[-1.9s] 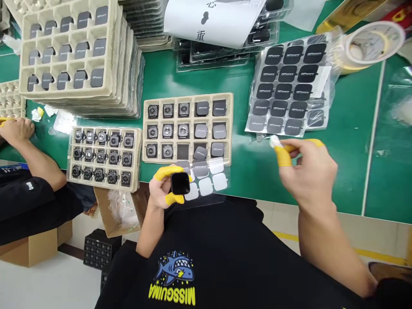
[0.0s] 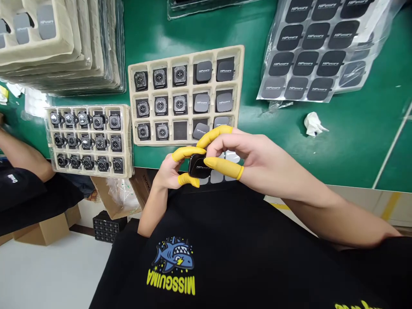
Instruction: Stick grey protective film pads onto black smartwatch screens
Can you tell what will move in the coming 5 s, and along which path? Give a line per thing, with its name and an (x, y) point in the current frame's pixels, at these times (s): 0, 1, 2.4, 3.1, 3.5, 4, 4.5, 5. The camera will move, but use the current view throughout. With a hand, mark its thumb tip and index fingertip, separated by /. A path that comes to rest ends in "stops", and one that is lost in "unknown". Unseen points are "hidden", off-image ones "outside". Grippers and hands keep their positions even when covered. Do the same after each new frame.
black smartwatch body: (199, 167) (200, 165) (194, 162) (179, 131) stops
black smartwatch body: (180, 104) (180, 104) (180, 104) (180, 104) (179, 105) (180, 107) (177, 186) (206, 188)
clear backing sheet with pale squares: (218, 172) (218, 172) (207, 174) (174, 184) (177, 190) (182, 187) (166, 168) (208, 199)
grey protective film pad: (201, 166) (203, 164) (194, 162) (179, 131) stops
grey protective film pad: hidden hidden hidden (156, 172) (163, 175) hidden hidden hidden
left hand: (195, 190)/(201, 153) (194, 189)/(201, 152) (191, 180)/(190, 153) (154, 184)/(148, 159) (164, 187)/(163, 163) (171, 180)/(176, 162) (177, 183)/(179, 175) (216, 203)/(199, 155)
right hand: (204, 160)/(210, 166) (203, 159)/(209, 165) (194, 149)/(196, 153) (178, 127)/(177, 129) (177, 111)/(181, 103) (178, 114)/(178, 102) (163, 191)/(179, 170) (204, 185)/(205, 171)

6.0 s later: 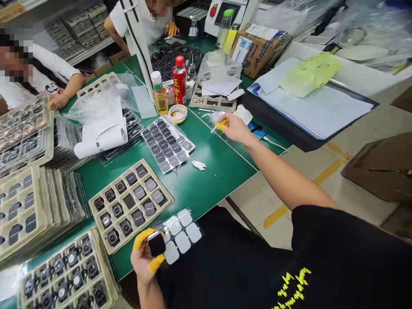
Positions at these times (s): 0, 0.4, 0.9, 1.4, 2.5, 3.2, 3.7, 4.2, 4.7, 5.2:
black smartwatch body: (156, 244) (152, 237) (154, 223) (154, 230) (148, 229) (145, 227) (147, 234) (138, 238) (145, 236) (140, 238)
small white wiping cloth: (199, 165) (199, 165) (198, 168) (149, 240) (139, 224) (139, 235) (136, 228) (151, 235) (138, 231) (149, 239)
clear backing sheet with pale squares: (178, 235) (174, 229) (173, 218) (164, 218) (162, 236) (163, 238) (164, 235) (158, 234) (163, 239) (161, 240)
left hand: (162, 258)/(150, 234) (157, 250)/(147, 227) (161, 245)/(153, 214) (159, 252)/(155, 219) (155, 249)/(148, 220) (154, 248)/(146, 220) (155, 253)/(145, 223) (149, 258)/(136, 228) (155, 258)/(144, 226) (149, 254)/(138, 225)
right hand: (215, 128)/(218, 124) (219, 114)/(222, 108) (200, 172)/(200, 171) (161, 240)/(154, 243) (151, 217)/(143, 223) (154, 227)/(141, 239) (149, 220)/(140, 228) (163, 225)/(155, 237) (152, 225)/(139, 234) (158, 233)/(157, 244)

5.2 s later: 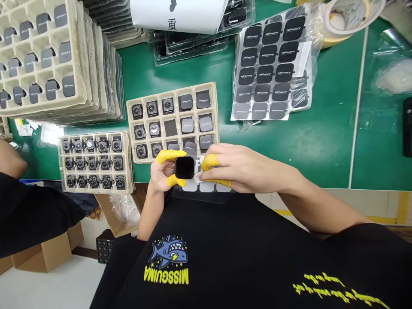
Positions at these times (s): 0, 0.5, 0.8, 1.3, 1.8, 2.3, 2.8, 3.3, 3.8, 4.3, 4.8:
black smartwatch body: (185, 167) (191, 169) (199, 164) (192, 163) (194, 165) (186, 168) (180, 168) (186, 168) (187, 168) (189, 167) (189, 171)
small white wiping cloth: (199, 176) (206, 168) (192, 173) (213, 150) (192, 167) (199, 164) (202, 176) (194, 164) (202, 162) (184, 172) (205, 163)
clear backing sheet with pale squares: (207, 182) (210, 183) (207, 186) (210, 173) (209, 180) (206, 177) (200, 177) (205, 182) (206, 179) (203, 184) (207, 180)
left hand: (186, 185)/(182, 153) (190, 193)/(188, 157) (199, 189)/(198, 156) (193, 187)/(186, 152) (194, 189)/(190, 154) (187, 188)/(182, 156) (181, 187)/(177, 155) (183, 190)/(183, 156) (188, 190)/(184, 156) (190, 186)/(189, 156) (186, 191)/(186, 159)
right hand: (210, 176)/(200, 183) (215, 172)/(203, 173) (204, 177)/(191, 177) (221, 156)/(210, 156) (208, 165)/(190, 170) (211, 168)/(199, 168) (216, 175)/(202, 182) (205, 167)/(191, 168) (211, 167)/(199, 169) (201, 168)/(182, 173) (215, 166)/(201, 169)

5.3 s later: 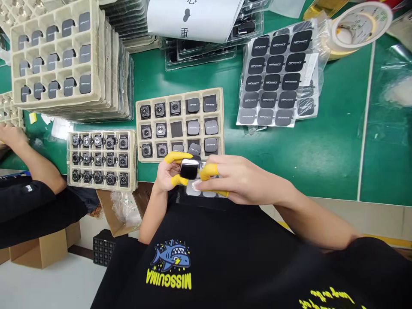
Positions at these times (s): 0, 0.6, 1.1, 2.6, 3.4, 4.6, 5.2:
black smartwatch body: (189, 169) (193, 171) (192, 170) (192, 167) (194, 176) (204, 185) (194, 179)
small white wiping cloth: (196, 185) (196, 169) (205, 170) (231, 158) hidden (323, 145) (323, 145)
clear backing sheet with pale squares: (207, 187) (211, 185) (210, 182) (212, 176) (224, 179) (225, 184) (217, 191)
left hand: (187, 188)/(188, 159) (193, 190)/(191, 159) (190, 189)/(189, 159) (181, 161)/(181, 149) (191, 192)/(193, 162) (205, 208)/(211, 173) (187, 202)/(194, 169)
right hand: (211, 178)/(197, 188) (211, 168)/(192, 172) (220, 169)/(203, 173) (239, 161)/(224, 162) (307, 131)/(306, 122) (205, 157)/(208, 158) (215, 157)/(215, 163)

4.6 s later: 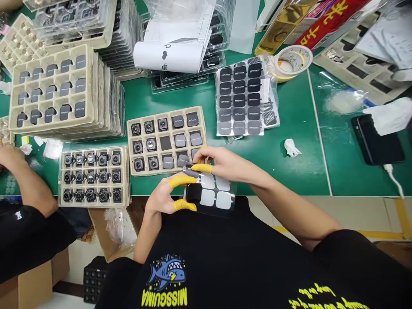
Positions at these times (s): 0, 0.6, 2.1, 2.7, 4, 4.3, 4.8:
black smartwatch body: (193, 193) (184, 188) (186, 181) stops
clear backing sheet with pale squares: (211, 191) (205, 197) (201, 193) (203, 194) (203, 194) (202, 193) (197, 199)
grey protective film pad: (191, 173) (193, 172) (182, 180) stops
left hand: (196, 215)/(198, 181) (178, 211)/(183, 179) (184, 200)/(184, 168) (184, 200)/(183, 169) (185, 202)/(183, 170) (185, 201)/(182, 170) (183, 198)/(182, 170)
right hand: (192, 167)/(195, 167) (200, 166)/(200, 172) (183, 175)/(191, 179) (180, 176)/(191, 178) (181, 177)/(190, 179) (183, 176)/(188, 174) (178, 173)/(184, 172)

